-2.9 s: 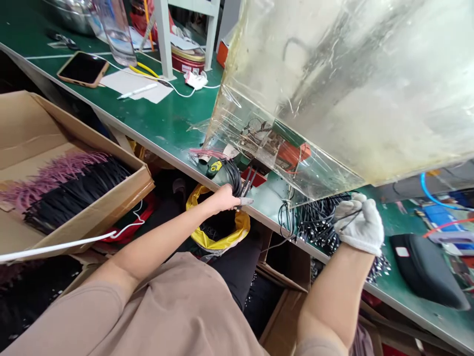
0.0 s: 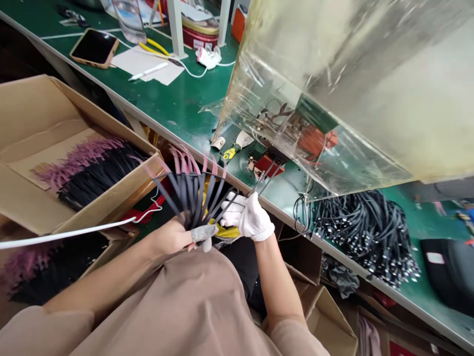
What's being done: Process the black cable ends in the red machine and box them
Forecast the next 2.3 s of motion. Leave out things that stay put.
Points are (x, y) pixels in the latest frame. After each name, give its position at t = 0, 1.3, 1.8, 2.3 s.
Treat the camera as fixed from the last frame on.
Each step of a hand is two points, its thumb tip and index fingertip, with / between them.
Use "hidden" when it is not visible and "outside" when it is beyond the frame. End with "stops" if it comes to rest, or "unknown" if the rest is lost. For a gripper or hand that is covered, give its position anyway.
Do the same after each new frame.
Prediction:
large bundle of black cables with pink ends: (190, 196) (216, 218) (185, 214) (222, 154)
left hand: (218, 227)/(205, 244) (226, 244)/(213, 256) (210, 253)/(202, 261) (250, 182)/(237, 185)
right hand: (253, 188)/(231, 196) (233, 194)/(232, 200) unknown

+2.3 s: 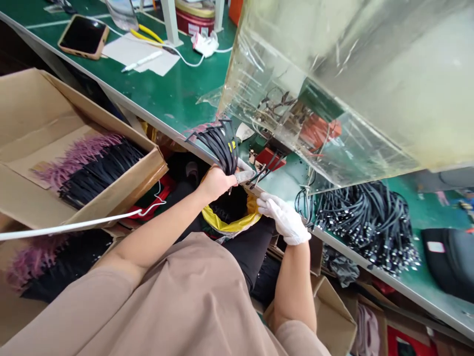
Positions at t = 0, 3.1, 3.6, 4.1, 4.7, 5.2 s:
large bundle of black cables with pink ends: (221, 146) (55, 162) hidden hidden hidden hidden
scraper with yellow-green handle: (240, 137) (240, 137) (240, 137) (240, 137) (230, 144) (246, 155)
left hand: (251, 175)/(238, 178) (86, 161)/(79, 162) (169, 171)/(167, 170) (237, 168)/(236, 159) (221, 156)/(220, 145) (235, 167)/(233, 155)

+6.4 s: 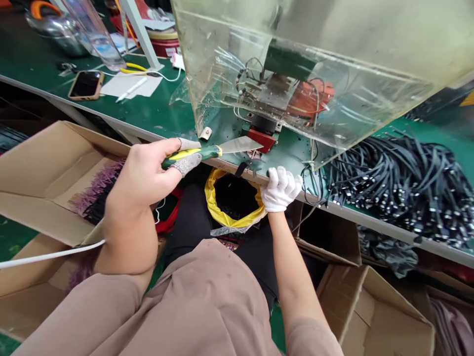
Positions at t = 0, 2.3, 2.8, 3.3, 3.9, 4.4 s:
scraper with yellow-green handle: (211, 152) (215, 137) stops
small bunch of black cables: hidden hidden (252, 191) (252, 176) (251, 168) (251, 164)
left hand: (189, 160)/(197, 149) (216, 180)/(224, 176) (213, 173)/(218, 172) (208, 174)/(214, 175) stops

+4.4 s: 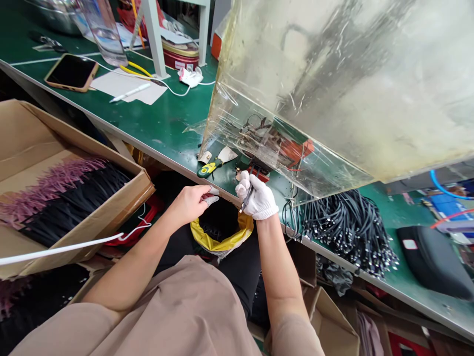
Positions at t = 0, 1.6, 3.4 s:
small bunch of black cables: (247, 196) (249, 186) hidden
pair of black cables: hidden (353, 212) (241, 218)
left hand: (204, 201)/(210, 203) (259, 189)/(250, 185) unknown
right hand: (250, 176)/(249, 171) (366, 188)/(366, 193) (243, 208)/(236, 205)

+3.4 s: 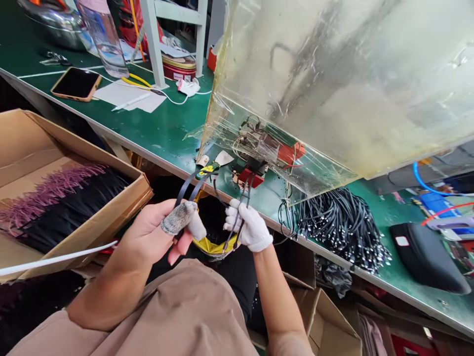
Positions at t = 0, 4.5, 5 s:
small bunch of black cables: hidden (243, 185) (230, 191)
pair of black cables: hidden (343, 215) (319, 223)
right hand: (239, 207)/(234, 205) (360, 196)/(364, 197) (319, 215)/(317, 207)

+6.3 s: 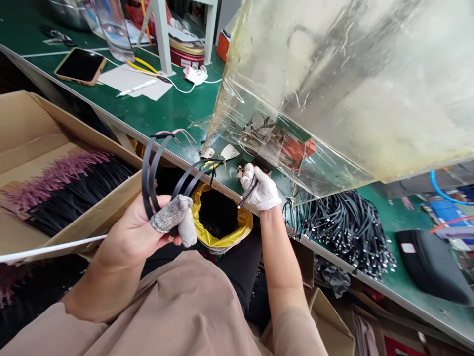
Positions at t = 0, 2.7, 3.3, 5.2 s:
small bunch of black cables: (164, 176) (235, 167) (243, 176) (161, 216)
left hand: (189, 211)/(185, 232) (258, 187)/(245, 185) (254, 194)/(248, 208) (179, 259)/(166, 284)
right hand: (253, 166)/(250, 162) (358, 188)/(359, 191) (360, 188)/(360, 191) (281, 206)/(279, 206)

